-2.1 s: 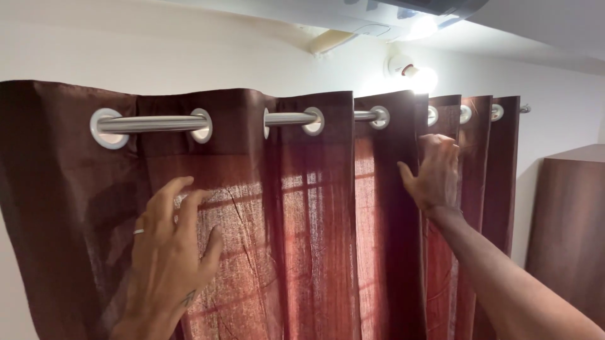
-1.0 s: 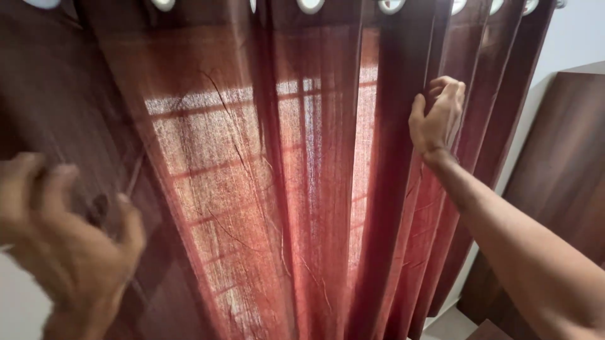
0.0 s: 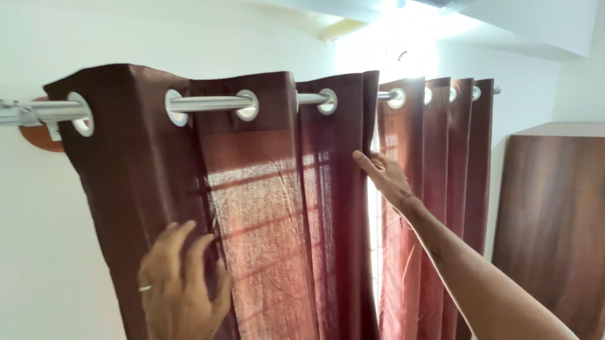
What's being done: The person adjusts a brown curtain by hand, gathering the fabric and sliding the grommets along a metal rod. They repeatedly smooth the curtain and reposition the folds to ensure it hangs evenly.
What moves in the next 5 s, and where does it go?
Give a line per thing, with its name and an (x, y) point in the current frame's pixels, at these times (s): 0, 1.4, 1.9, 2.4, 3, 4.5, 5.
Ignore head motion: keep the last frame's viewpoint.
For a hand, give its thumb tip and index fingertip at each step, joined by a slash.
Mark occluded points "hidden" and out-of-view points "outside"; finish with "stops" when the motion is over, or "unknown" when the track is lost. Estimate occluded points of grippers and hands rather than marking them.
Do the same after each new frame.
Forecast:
brown grommet curtain panel: (251, 274) (240, 285) (219, 305) (178, 332) (155, 303) (168, 290) (165, 296)
left hand: (224, 262)/(204, 236) (242, 251)/(178, 198) (234, 275)/(141, 217) (196, 282)/(187, 261) (186, 300)/(173, 279) outside outside
right hand: (356, 161)/(365, 160) (248, 165)/(240, 156) (192, 181)/(198, 181) (109, 258)/(151, 235) (25, 225)/(108, 194) outside/(112, 331) outside/(98, 338)

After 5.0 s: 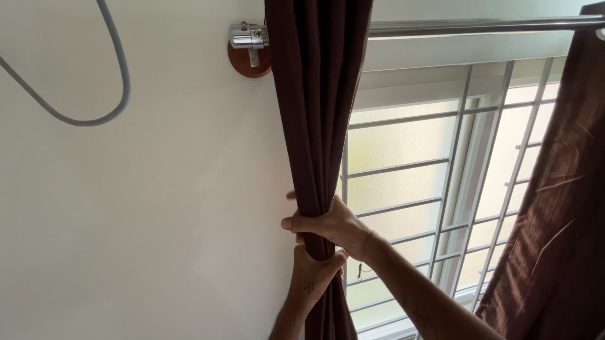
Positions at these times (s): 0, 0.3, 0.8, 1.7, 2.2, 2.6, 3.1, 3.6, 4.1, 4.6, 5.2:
brown grommet curtain panel: (317, 189) (316, 184) (336, 191) (337, 213) (339, 217) (340, 215) (340, 213) (330, 219) (323, 214) (322, 208) (341, 210)
left hand: (348, 255)/(340, 248) (346, 281)/(339, 285) (361, 319)/(355, 324) outside outside outside outside outside outside outside/(348, 329) (325, 229)/(330, 214)
right hand: (285, 225)/(289, 200) (288, 261)/(295, 259) (310, 291)/(328, 298) (320, 318)/(338, 328) (323, 325)/(339, 334) (324, 325)/(337, 333) (325, 328)/(339, 338) (325, 322)/(334, 335) (331, 337)/outside outside/(348, 328) (371, 222)/(351, 215)

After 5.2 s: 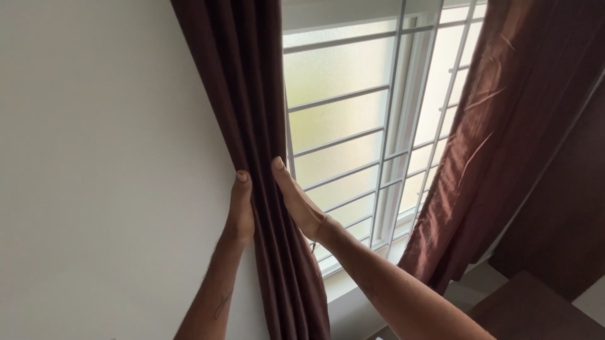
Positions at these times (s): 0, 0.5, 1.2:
brown grommet curtain panel: (257, 156) (248, 150) (264, 142)
left hand: (236, 177)/(250, 162) (262, 150)/(249, 127) (302, 227)/(295, 217)
right hand: (283, 164)/(272, 161) (276, 133)/(255, 137) (257, 287)/(265, 254)

